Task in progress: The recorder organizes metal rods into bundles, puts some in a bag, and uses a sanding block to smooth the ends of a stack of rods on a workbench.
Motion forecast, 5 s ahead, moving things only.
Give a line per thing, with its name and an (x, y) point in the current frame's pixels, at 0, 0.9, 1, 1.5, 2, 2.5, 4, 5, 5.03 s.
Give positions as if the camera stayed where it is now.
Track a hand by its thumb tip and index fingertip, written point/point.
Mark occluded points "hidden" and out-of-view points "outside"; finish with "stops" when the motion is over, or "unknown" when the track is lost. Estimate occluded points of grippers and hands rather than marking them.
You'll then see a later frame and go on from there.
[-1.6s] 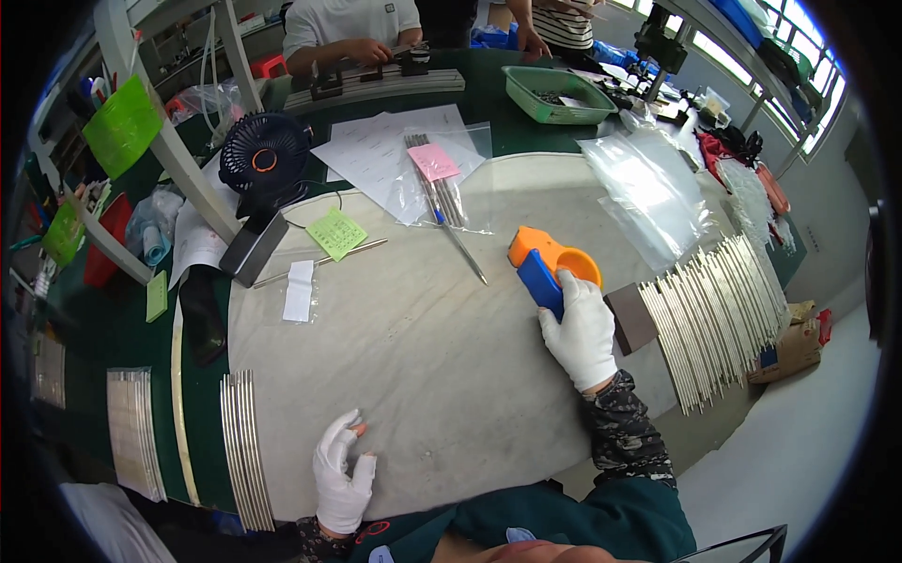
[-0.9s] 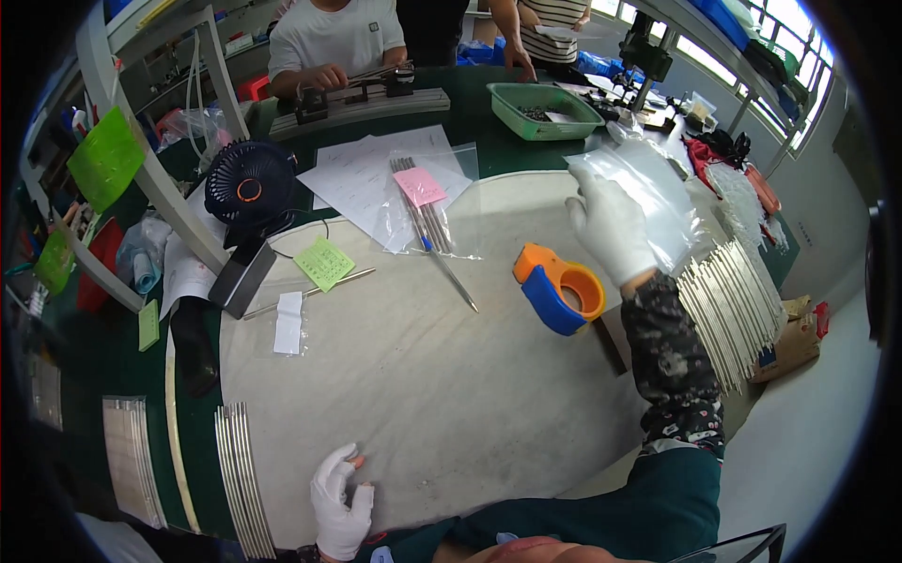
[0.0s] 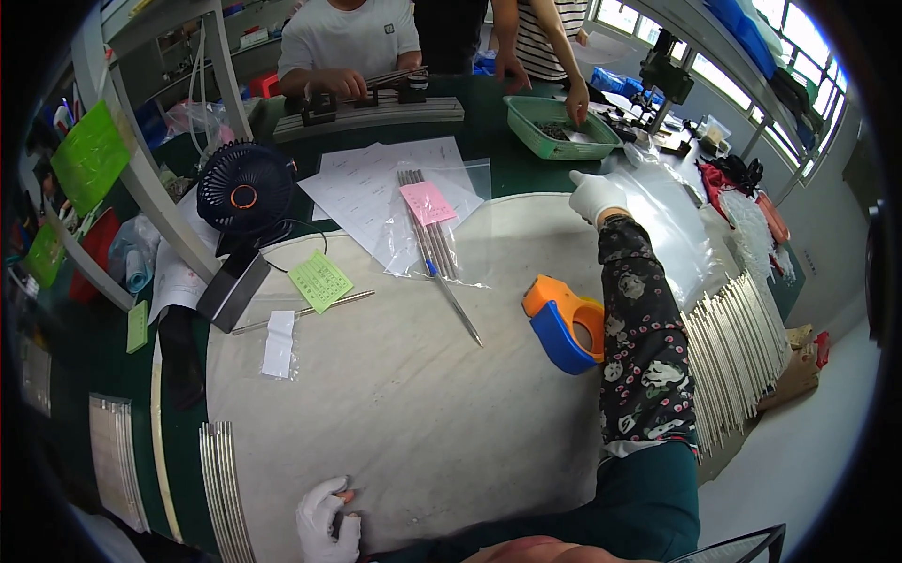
right hand: (578, 198)/(571, 179) (552, 245)/(554, 240) (552, 247)/(554, 241) (551, 247)/(554, 240) (554, 238)/(552, 220) (553, 245)/(553, 236) (555, 235)/(559, 229) (564, 326)/(593, 318) (561, 342)/(593, 333)

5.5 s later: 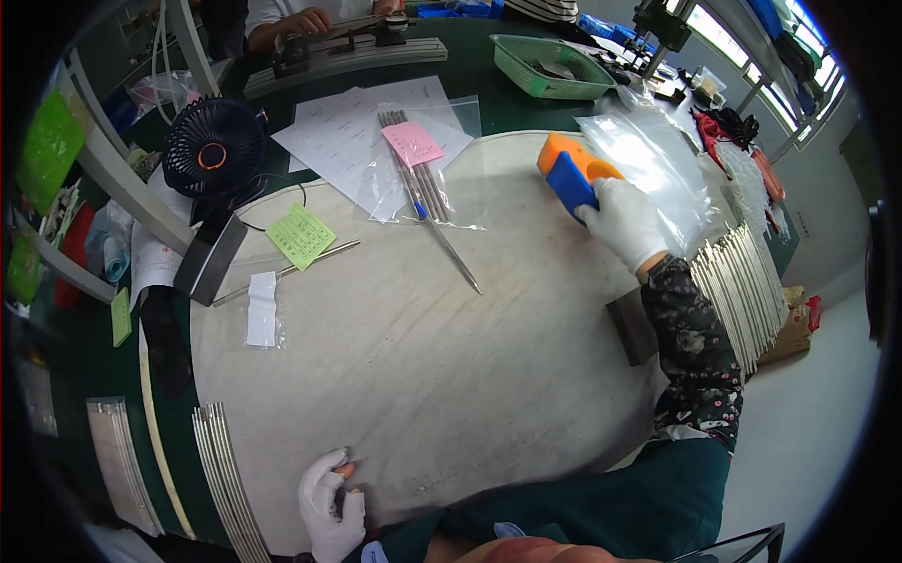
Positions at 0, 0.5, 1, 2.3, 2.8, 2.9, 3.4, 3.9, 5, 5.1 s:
orange and blue tape dispenser: (575, 175) (574, 145) (581, 154) stops
blue-capped pen: (448, 249) (448, 249) (478, 168) (518, 184) stops
left hand: (353, 496)/(341, 472) (366, 494)/(355, 477) (367, 495)/(359, 476) (380, 493)/(371, 476) (384, 492)/(374, 474) (382, 493)/(374, 475) (380, 490)/(373, 471) (382, 488)/(371, 473) (375, 492)/(365, 473) (376, 501)/(368, 484)
right hand: (583, 213)/(599, 206) (575, 162)/(591, 152) (504, 205)/(514, 205) (359, 243)/(369, 229) (360, 241)/(372, 231) (360, 241)/(371, 231) (353, 239)/(365, 226) (356, 240)/(359, 222) (458, 518)/(407, 483) (469, 529)/(421, 504)

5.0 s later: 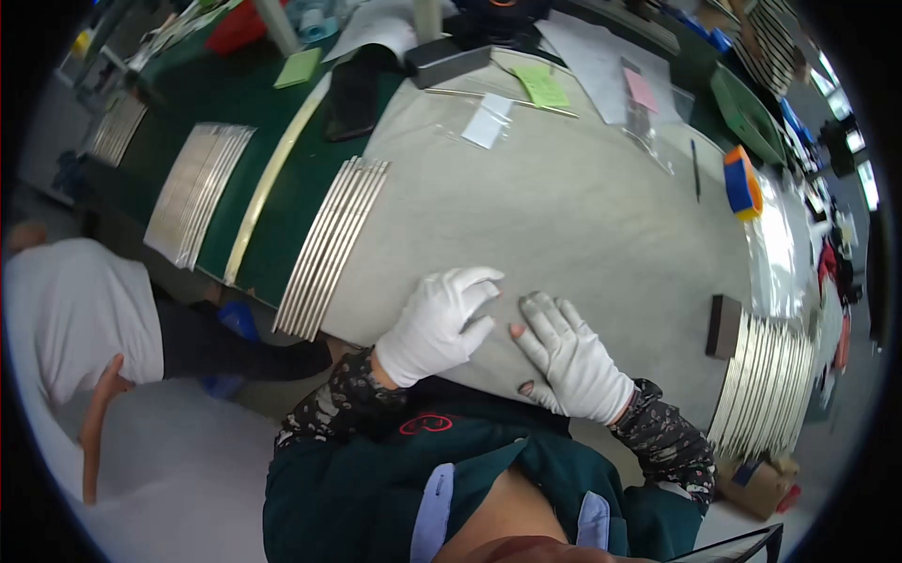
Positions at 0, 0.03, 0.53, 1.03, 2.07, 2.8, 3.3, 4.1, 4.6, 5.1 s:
dark brown sanding block: (723, 327) (723, 327) (724, 320) (729, 217) stops
left hand: (483, 321)/(493, 296) (477, 330)/(487, 308) (514, 335)/(521, 330) (506, 324)/(515, 315) stops
right hand: (525, 392)/(515, 329) (526, 409)/(513, 355) (702, 340)/(737, 320) (721, 255)/(745, 241) (741, 371)/(744, 382) stops

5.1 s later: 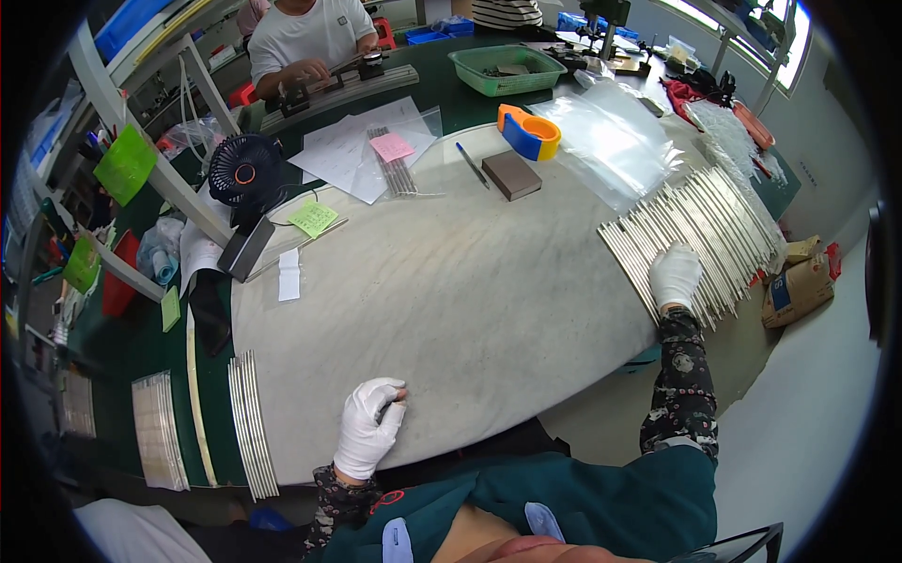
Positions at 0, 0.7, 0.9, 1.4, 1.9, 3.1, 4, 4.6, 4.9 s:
bunch of metal rods: (651, 255) (651, 255) (651, 255) (651, 255) (640, 275) (439, 376) (476, 366) (457, 370) (445, 382)
right hand: (662, 252)/(672, 257) (661, 253)/(671, 258) (660, 255)/(671, 258) (655, 254)/(666, 259) (645, 256)/(658, 261) (507, 356)/(505, 328) (569, 324)/(570, 299) (499, 384)/(488, 324) (461, 406)/(447, 346)

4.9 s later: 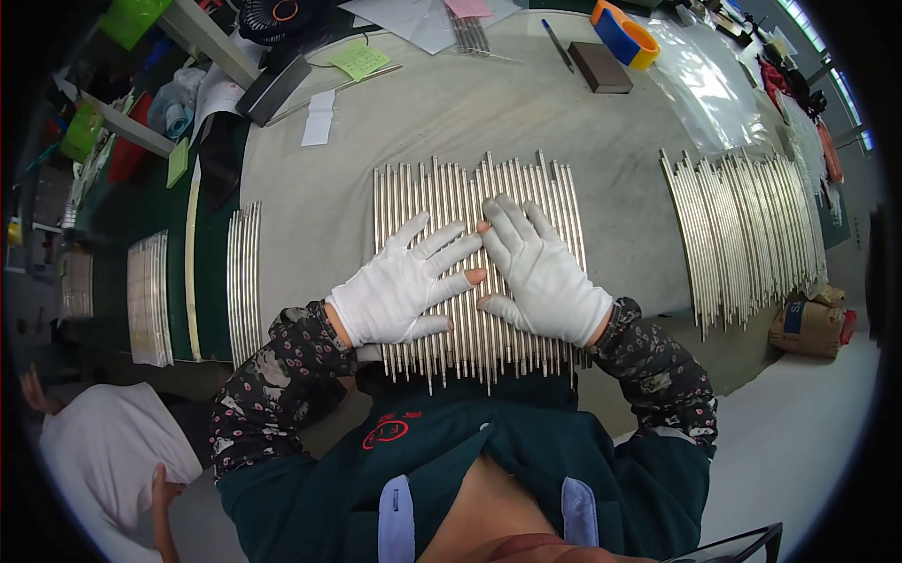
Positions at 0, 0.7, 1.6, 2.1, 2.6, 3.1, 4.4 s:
left hand: (440, 329)/(482, 271) (500, 382)/(533, 316) (513, 374)/(535, 304) (454, 397)/(477, 320) (448, 385)/(465, 313) (475, 381)/(498, 308) (438, 368)/(471, 294)
right hand: (484, 300)/(486, 227) (541, 379)/(543, 298) (540, 371)/(562, 301) (525, 378)/(546, 298) (522, 378)/(536, 295) (528, 372)/(541, 292) (517, 368)/(525, 285)

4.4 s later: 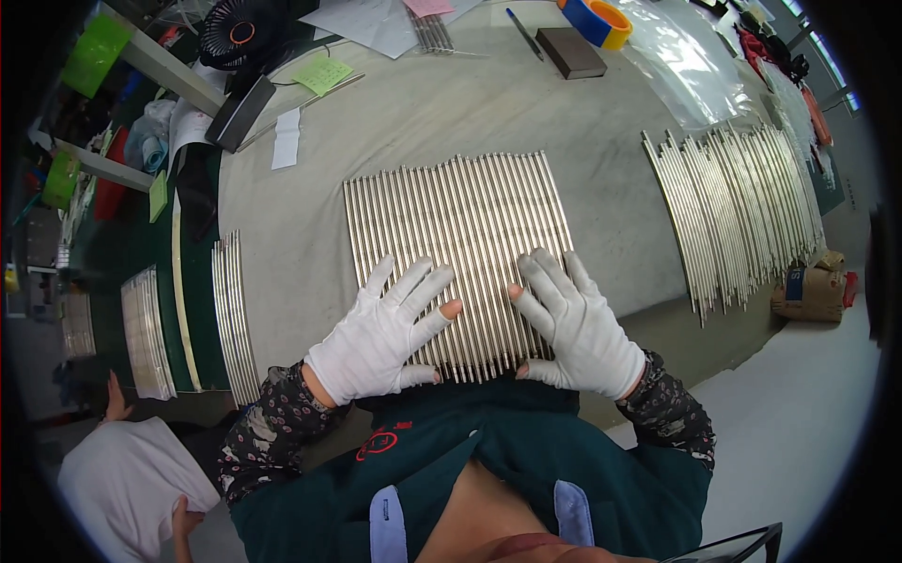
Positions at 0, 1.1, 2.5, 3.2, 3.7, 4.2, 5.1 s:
dark brown sanding block: (571, 52) (571, 52) (569, 113) (548, 165) (541, 168) (529, 162) (551, 159)
left hand: (435, 383)/(461, 304) (544, 340)/(580, 273) (546, 321)/(571, 258) (544, 321)/(559, 266) (545, 326)/(556, 272) (550, 323)/(561, 268) (555, 314)/(576, 258)
right hand: (517, 376)/(516, 289) (573, 375)/(592, 298) (583, 134)/(595, 94) (550, 197)/(562, 144) (536, 202)/(547, 152) (529, 197)/(536, 148) (551, 189)/(561, 141)

